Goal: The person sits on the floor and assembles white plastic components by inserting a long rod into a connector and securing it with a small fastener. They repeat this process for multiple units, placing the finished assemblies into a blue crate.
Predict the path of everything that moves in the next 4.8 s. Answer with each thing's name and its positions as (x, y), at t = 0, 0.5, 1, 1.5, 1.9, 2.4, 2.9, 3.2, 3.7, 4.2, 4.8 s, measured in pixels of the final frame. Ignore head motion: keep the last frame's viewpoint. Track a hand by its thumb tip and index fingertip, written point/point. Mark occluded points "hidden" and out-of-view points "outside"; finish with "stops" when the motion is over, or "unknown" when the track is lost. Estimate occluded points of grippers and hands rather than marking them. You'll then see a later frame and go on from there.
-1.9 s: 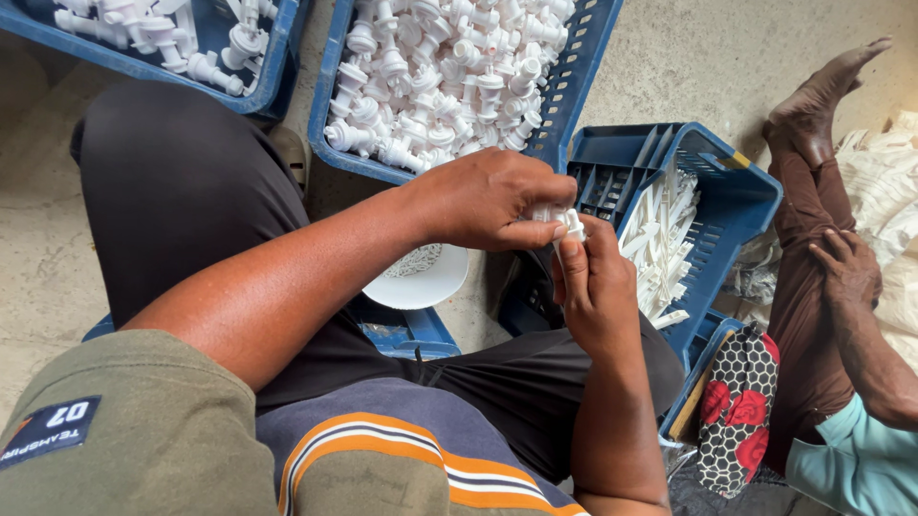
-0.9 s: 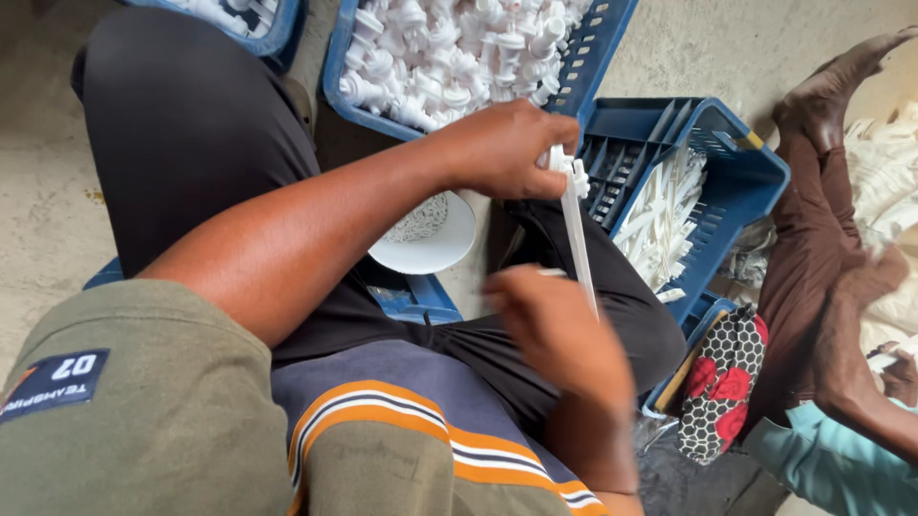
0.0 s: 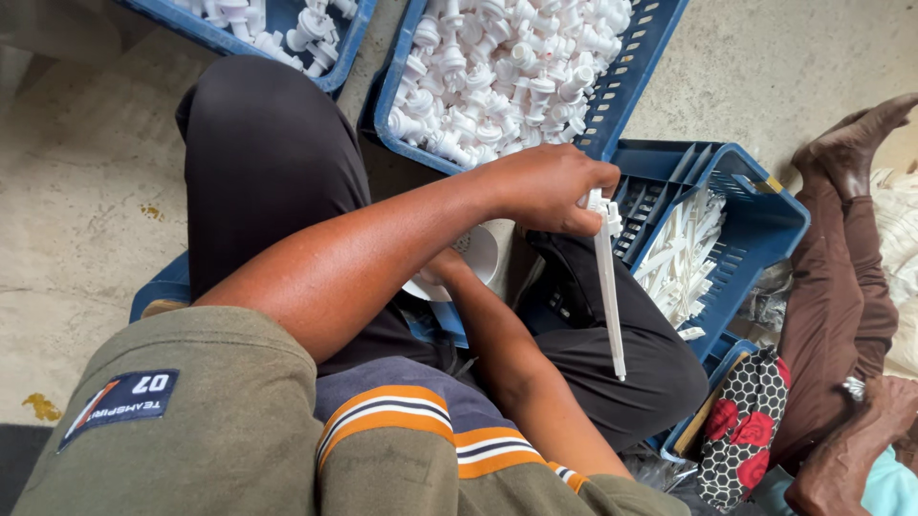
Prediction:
white plastic connector: (605, 212) (608, 221) (605, 220) (605, 221) (610, 225) (618, 231) (619, 236) (621, 238) stops
long white plastic rod: (608, 290) (609, 298) (609, 298) (610, 293) (607, 286) (621, 255) (611, 307) stops
small metal pin: hidden hidden hidden (602, 246) (610, 244) (610, 264) (615, 260) (618, 258) (623, 263) (625, 259) (625, 254)
left hand: (591, 226)/(599, 196) (590, 233)/(600, 201) (589, 234)/(599, 202) (593, 244)/(600, 207) (602, 251)/(598, 211) (606, 255)/(609, 218) (615, 264)/(612, 224) (617, 270)/(611, 225) (611, 264)/(610, 229) (615, 266)/(609, 227) (618, 266)/(612, 227)
right hand: (397, 251)/(402, 235) (409, 242)/(411, 234) (620, 275)/(652, 271) (606, 247)/(637, 252) (612, 246)/(634, 249) (618, 251)/(657, 235) (621, 254)/(649, 218) (615, 260)/(634, 257) (621, 273)/(636, 266) (623, 264)/(634, 264) (623, 264)/(633, 262)

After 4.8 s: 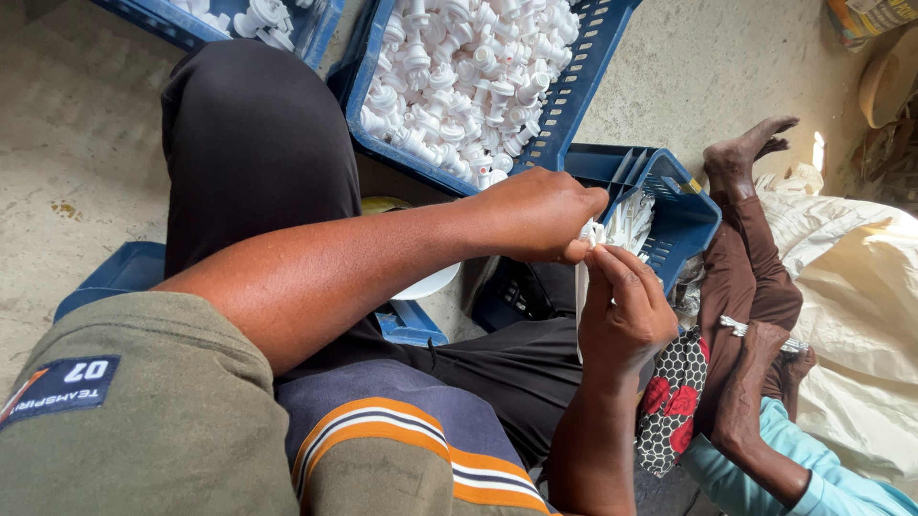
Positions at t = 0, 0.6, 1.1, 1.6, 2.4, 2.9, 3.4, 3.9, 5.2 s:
white plastic connector: (591, 232) (599, 236) (601, 253) (596, 254) (602, 240) (586, 237) (578, 236) (572, 237) hidden
long white plastic rod: (581, 295) (586, 295) (594, 313) (591, 312) (629, 273) (641, 264) (641, 269) (633, 275) hidden
small metal pin: (592, 242) (595, 248) (600, 267) (595, 267) (601, 260) (596, 263) (591, 265) (581, 264) hidden
left hand: (583, 253)/(578, 216) (593, 262)/(591, 216) (602, 272)/(611, 235) (590, 285)/(610, 238) (601, 259)/(635, 226) (577, 268)/(612, 235) (573, 272)/(608, 238) (566, 272)/(598, 241) (472, 32)/outside
right hand: (591, 251)/(601, 250) (590, 257)/(626, 237) (594, 277)/(623, 247) (586, 278)/(623, 254) (592, 261)/(631, 248) (587, 261)/(628, 232) (581, 260)/(623, 236) (576, 261)/(616, 245) (666, 260)/(666, 256)

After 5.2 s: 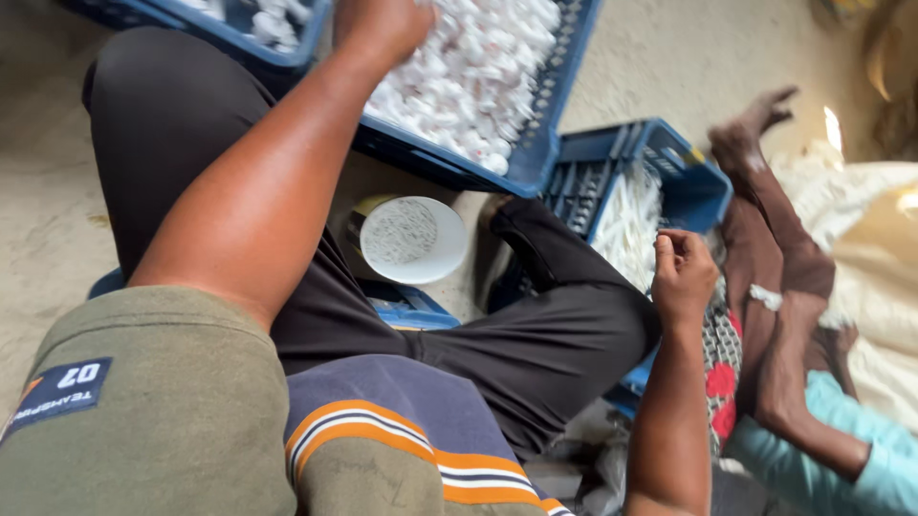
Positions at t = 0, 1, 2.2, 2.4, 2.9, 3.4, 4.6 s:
white plastic connector: hidden hidden (554, 97) (560, 98) (558, 105) (559, 135) (581, 195)
long white plastic rod: hidden hidden (603, 188) (599, 191) (601, 212) (591, 217) (594, 237)
left hand: (442, 50)/(431, 22) (430, 137)/(429, 118) (567, 107)/(563, 66) (573, 117)/(551, 84) (578, 141)/(585, 90) (568, 180)/(591, 128) (592, 222)/(599, 189)
right hand: (666, 244)/(668, 240) (633, 291)/(639, 294) (587, 208)/(587, 194) (590, 212)/(590, 195) (602, 216)/(597, 193) (590, 222)/(591, 191) (587, 228)/(612, 195)

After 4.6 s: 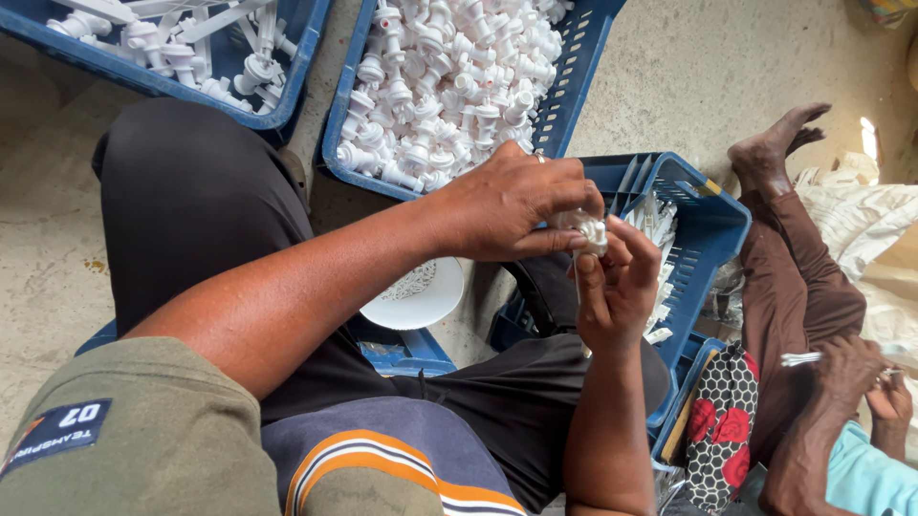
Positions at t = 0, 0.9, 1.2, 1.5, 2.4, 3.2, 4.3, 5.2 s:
white plastic connector: (574, 225) (579, 240) (580, 243) (576, 237) (573, 233) stops
long white plastic rod: (590, 265) (599, 264) (594, 265) (594, 263) (594, 259) (594, 258) (581, 289) (583, 297)
left hand: (585, 253)/(592, 218) (585, 265)/(589, 229) (583, 266)/(581, 232) (582, 262)/(577, 230) (575, 263)/(588, 216) (577, 256)/(579, 208) (576, 258)/(578, 215) (575, 254)/(576, 204)
right hand: (582, 256)/(608, 222) (588, 267)/(607, 241) (581, 264)/(599, 242) (581, 262)/(600, 239) (581, 259)/(600, 235) (582, 259)/(600, 234) (584, 256)/(598, 227) (583, 255)/(595, 224)

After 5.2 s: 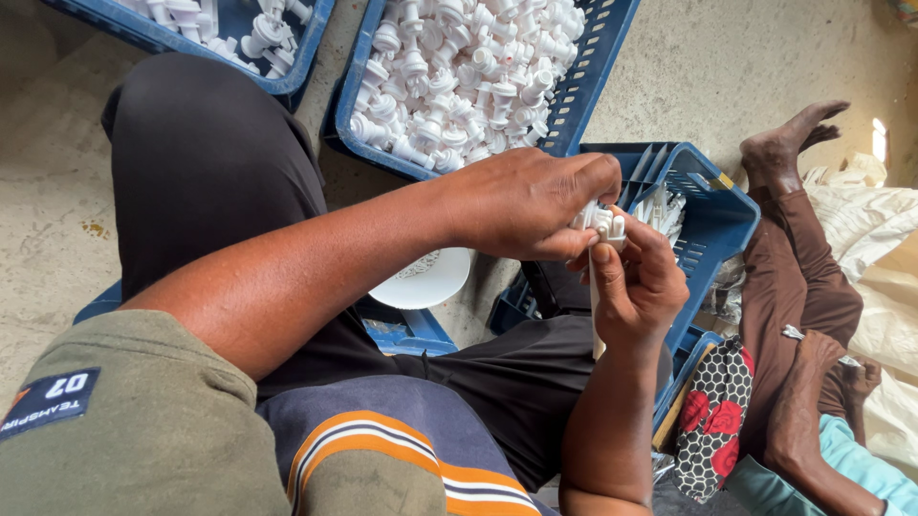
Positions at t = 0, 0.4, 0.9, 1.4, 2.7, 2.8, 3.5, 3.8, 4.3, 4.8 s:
white plastic connector: (591, 218) (593, 206) (565, 210) (559, 216) (564, 195) (565, 197) (571, 207) (571, 212) stops
long white plastic rod: (597, 290) (608, 248) (588, 240) (582, 245) (590, 247) (590, 248) (574, 298) stops
left hand: (594, 245)/(597, 193) (603, 234)/(595, 190) (569, 245)/(576, 201) (556, 254)/(564, 211) (562, 238)/(572, 203) (563, 239)/(572, 202) (577, 241)/(577, 208) (573, 242)/(569, 209) (558, 251)/(571, 212) (562, 255)/(574, 208)
right hand: (600, 247)/(614, 216) (603, 235)/(628, 205) (571, 247)/(592, 212) (565, 255)/(583, 227) (577, 256)/(604, 218) (578, 256)/(606, 219) (581, 245)/(606, 211) (579, 245)/(599, 213) (578, 247)/(595, 222) (577, 244)/(603, 216)

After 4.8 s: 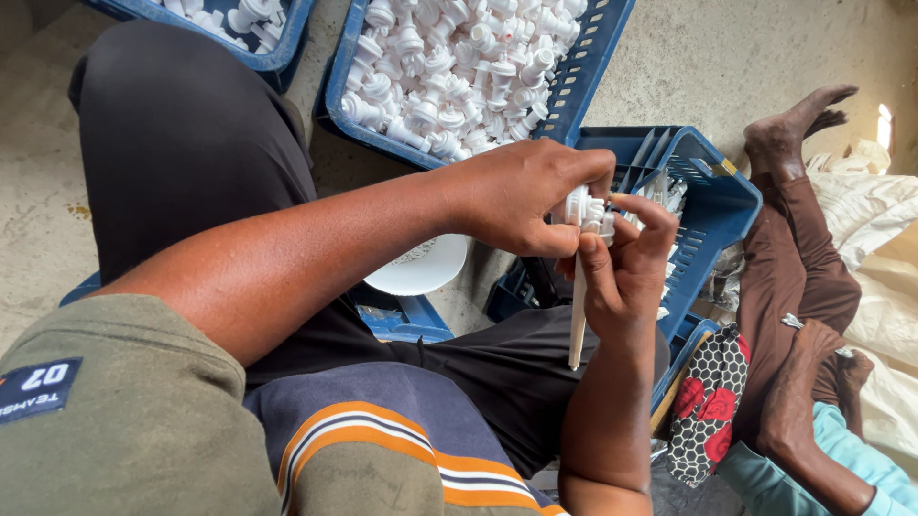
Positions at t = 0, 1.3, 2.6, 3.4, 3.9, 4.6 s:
white plastic connector: (582, 208) (576, 206) (570, 193) (567, 202) (574, 214) (575, 224)
long white plastic rod: (579, 294) (574, 292) (568, 247) (566, 280) (571, 292) (571, 307)
left hand: (574, 246)/(589, 199) (578, 236)/(573, 197) (560, 209)/(561, 178) (550, 214)/(561, 184) (560, 230)/(570, 197) (565, 254)/(568, 210)
right hand: (590, 235)/(618, 207) (592, 226)/(593, 221) (527, 284)/(532, 275) (370, 232)/(379, 216) (430, 301)/(423, 296) (587, 262)/(585, 250)

